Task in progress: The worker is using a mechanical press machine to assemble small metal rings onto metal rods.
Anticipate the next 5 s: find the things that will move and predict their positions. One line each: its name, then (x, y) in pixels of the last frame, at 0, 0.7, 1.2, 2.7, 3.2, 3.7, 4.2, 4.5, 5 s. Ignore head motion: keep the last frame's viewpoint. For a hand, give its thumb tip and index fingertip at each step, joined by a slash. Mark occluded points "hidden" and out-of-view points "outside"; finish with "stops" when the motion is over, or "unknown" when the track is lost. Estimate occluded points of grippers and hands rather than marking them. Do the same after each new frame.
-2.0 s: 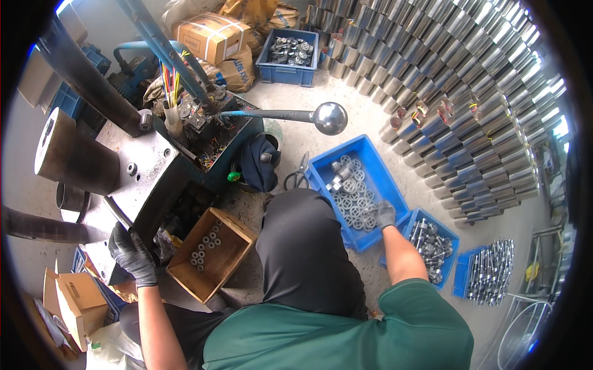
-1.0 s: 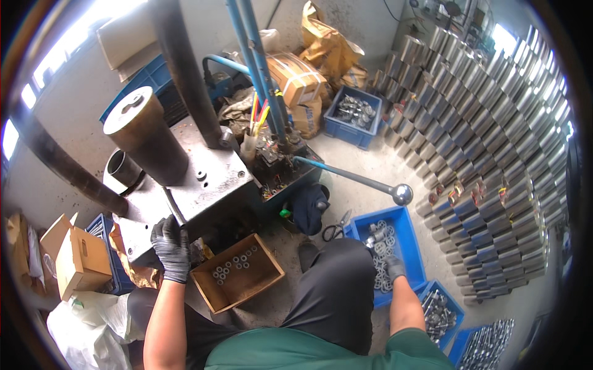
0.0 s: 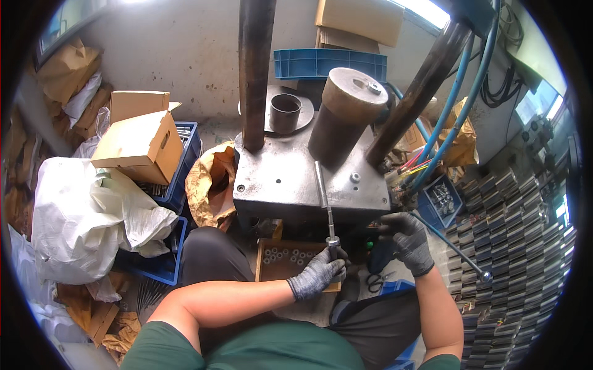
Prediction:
steel tube sleeve: (321, 184) (317, 185) (321, 151) (360, 23) (371, 23) (375, 22) stops
metal shaft with rotor and rings: (333, 242) (321, 231) (321, 203) (353, 62) (359, 60) stops
press lever with ball knob: (451, 245) (451, 245) (451, 245) (451, 245) (445, 240) (436, 249) (429, 255) (431, 255) (434, 253)
left hand: (344, 262)/(346, 256) (326, 225)/(328, 228) (328, 203)/(326, 191) (359, 67)/(356, 63) (365, 67)/(359, 62) (369, 68)/(362, 62) (368, 63)/(362, 61) stops
right hand: (394, 237)/(387, 218) (367, 241)/(365, 235) (359, 258)/(354, 254) (428, 255)/(430, 244) (448, 275)/(448, 263) (435, 294)/(439, 288) (428, 297)/(431, 296) (432, 295)/(434, 293) (438, 296)/(434, 289)

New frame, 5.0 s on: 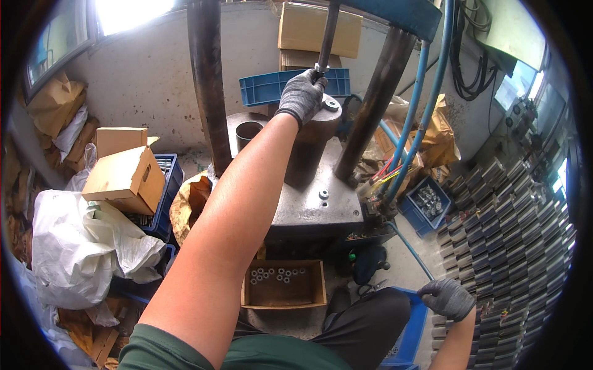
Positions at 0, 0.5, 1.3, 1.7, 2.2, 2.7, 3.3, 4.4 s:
steel tube sleeve: (329, 35) (327, 39) (327, 39) (327, 38) (328, 39) (326, 44) (326, 47) (326, 51)
metal shaft with rotor and rings: (318, 77) (317, 78) (320, 81) (319, 85) (321, 85) (320, 88) (320, 88) (316, 95)
press lever with ball knob: (417, 257) (418, 254) (433, 230) (416, 264) (418, 262) (419, 256) (419, 256) (430, 204)
left hand: (325, 79)/(321, 76) (325, 78)/(320, 76) (324, 68)/(320, 69) (318, 65)/(322, 71) (321, 69)/(324, 73) (318, 73)/(320, 75) (315, 74)/(320, 77) (300, 75)/(300, 65)
right hand: (425, 300)/(421, 293) (433, 283)/(431, 276) (467, 216)/(465, 204) (417, 311)/(419, 307) (424, 306)/(423, 301) (431, 292)/(430, 282) (432, 292)/(429, 284) (462, 148)/(463, 148)

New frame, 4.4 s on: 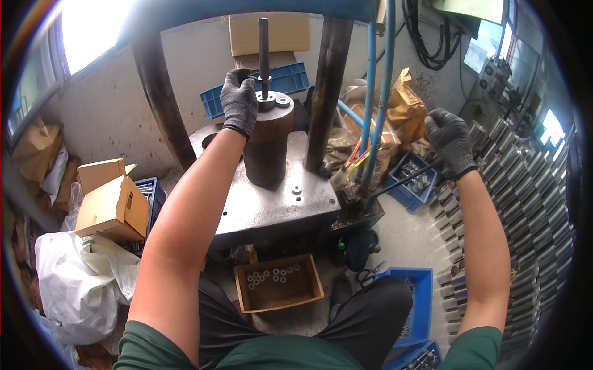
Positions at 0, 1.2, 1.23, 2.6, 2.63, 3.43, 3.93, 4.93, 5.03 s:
steel tube sleeve: (264, 48) (264, 48) (264, 48) (264, 48) (264, 48) (266, 49) (265, 55) (223, 52) (236, 43)
metal shaft with rotor and rings: (265, 90) (265, 90) (265, 90) (265, 90) (265, 90) hidden hidden (264, 83) (274, 82)
press lever with ball knob: (409, 179) (399, 223) (394, 216) hidden hidden (423, 228) stops
left hand: (251, 80)/(249, 70) (288, 226)/(291, 214) (291, 228)/(294, 217) (303, 235)/(307, 226) (303, 236)/(307, 227) (271, 75)/(264, 76) (275, 78)/(266, 79) (258, 62)/(256, 68) (266, 59)/(262, 65)
right hand: (428, 116)/(430, 116) (416, 234)/(416, 222) (404, 240)/(403, 226) (299, 104)/(302, 99) (298, 104)/(301, 98) (281, 104)/(282, 99) (279, 103)/(280, 97) (277, 102)/(284, 91) (280, 107)/(286, 97)

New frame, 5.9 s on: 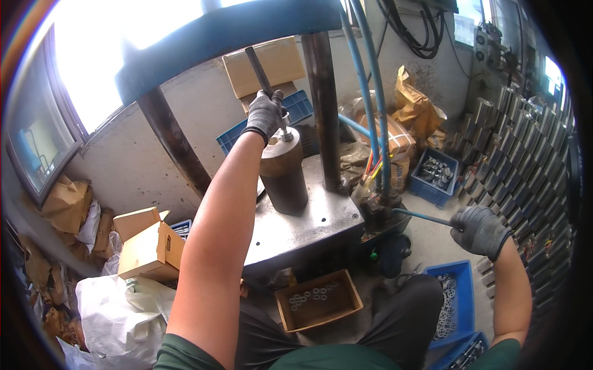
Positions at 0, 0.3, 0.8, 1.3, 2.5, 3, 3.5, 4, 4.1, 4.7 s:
steel tube sleeve: (259, 72) (271, 68) (268, 69) (265, 71) (271, 70) stops
press lever with ball knob: (433, 219) (430, 218) (429, 230) (428, 235) (432, 198) (426, 229) (429, 235) (429, 231) (428, 231) (432, 201)
right hand: (456, 230)/(457, 225) (451, 241)/(447, 231) (451, 264)/(444, 253) (451, 276)/(445, 271) (459, 163)/(453, 152) (448, 263)/(444, 253) (448, 275)/(445, 268) (450, 263)/(444, 253) (450, 265)/(445, 256) (451, 165)/(448, 157)

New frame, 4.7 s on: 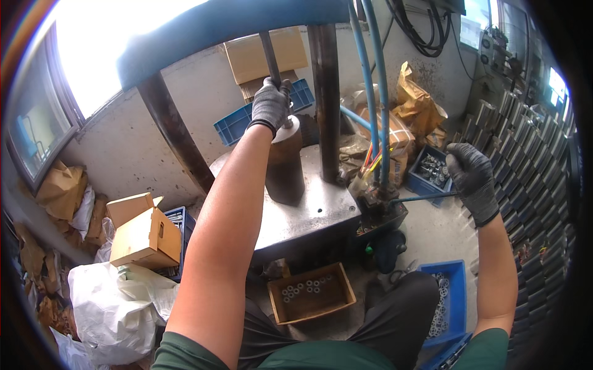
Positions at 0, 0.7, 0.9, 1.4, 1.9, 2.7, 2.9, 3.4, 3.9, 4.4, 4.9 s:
steel tube sleeve: (271, 57) (271, 56) (273, 56) (275, 56) (271, 58) (288, 224) (286, 222) stops
metal shaft with rotor and rings: (284, 103) (286, 103) (286, 104) (288, 105) (304, 161) (327, 247) (325, 247) (340, 285) (341, 265) (450, 290) (459, 369)
press lever with ball knob: (429, 197) (426, 227) (425, 225) (423, 218) (420, 177) (416, 215) (434, 217) stops
left hand: (287, 81)/(279, 87) (286, 81)/(277, 84) (288, 79)/(279, 84) (289, 79)/(280, 83) (287, 81)/(280, 85) (309, 228)/(319, 231) (310, 227)/(318, 231) (339, 258)/(345, 267) (305, 271)/(316, 257) (307, 284)/(315, 276) (295, 291)/(299, 285)
right hand: (450, 161)/(447, 153) (447, 265)/(441, 259) (446, 264)/(441, 258) (453, 239)/(447, 233) (437, 112)/(437, 109) (438, 223)/(434, 214) (383, 267)/(378, 256) (353, 264)/(344, 267) (355, 245)/(338, 257) (460, 284)/(447, 282) (451, 348)/(448, 351)

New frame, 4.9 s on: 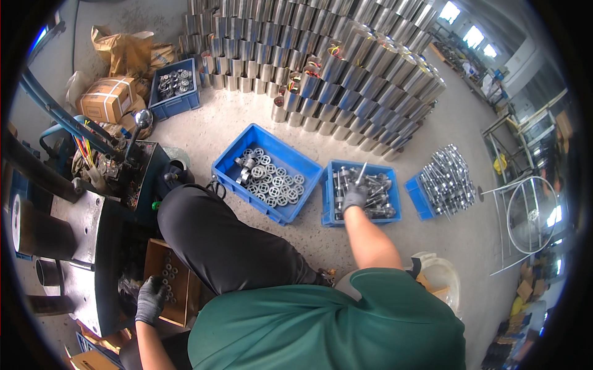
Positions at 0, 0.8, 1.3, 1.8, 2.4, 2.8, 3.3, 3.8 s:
left hand: (157, 299)/(153, 292) (166, 294)/(162, 290) (170, 280)/(170, 273) (131, 285)/(124, 275) outside (262, 360)/(261, 361) outside outside
right hand: (326, 184)/(328, 187) (332, 206)/(334, 206) (204, 154)/(199, 150) (152, 211)/(149, 210) (146, 232)/(149, 229) (140, 213)/(143, 211) (139, 180)/(142, 179) (147, 159)/(150, 157)

